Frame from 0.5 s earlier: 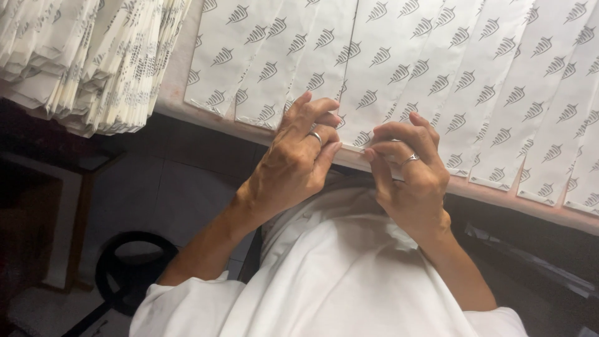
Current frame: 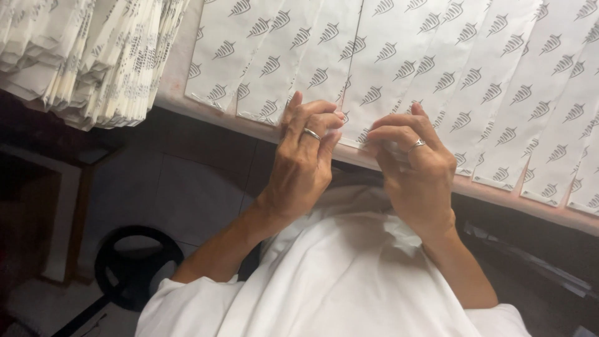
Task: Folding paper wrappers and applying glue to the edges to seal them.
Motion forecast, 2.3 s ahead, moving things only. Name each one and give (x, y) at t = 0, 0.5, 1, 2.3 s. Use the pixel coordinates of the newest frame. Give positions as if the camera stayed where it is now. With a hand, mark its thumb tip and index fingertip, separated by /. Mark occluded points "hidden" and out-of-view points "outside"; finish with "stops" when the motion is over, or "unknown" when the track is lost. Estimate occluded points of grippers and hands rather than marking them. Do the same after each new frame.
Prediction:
white leaf-printed paper wrapper: (385, 67) (389, 65) (381, 51) (381, 51)
white leaf-printed paper wrapper: (327, 54) (327, 54) (327, 42) (323, 51)
left hand: (339, 128)/(341, 123) (338, 133)/(347, 123) (292, 132)/(293, 118) (287, 122)/(282, 120)
right hand: (373, 137)/(371, 139) (379, 142)/(371, 145) (319, 133)/(319, 132) (303, 121)/(308, 122)

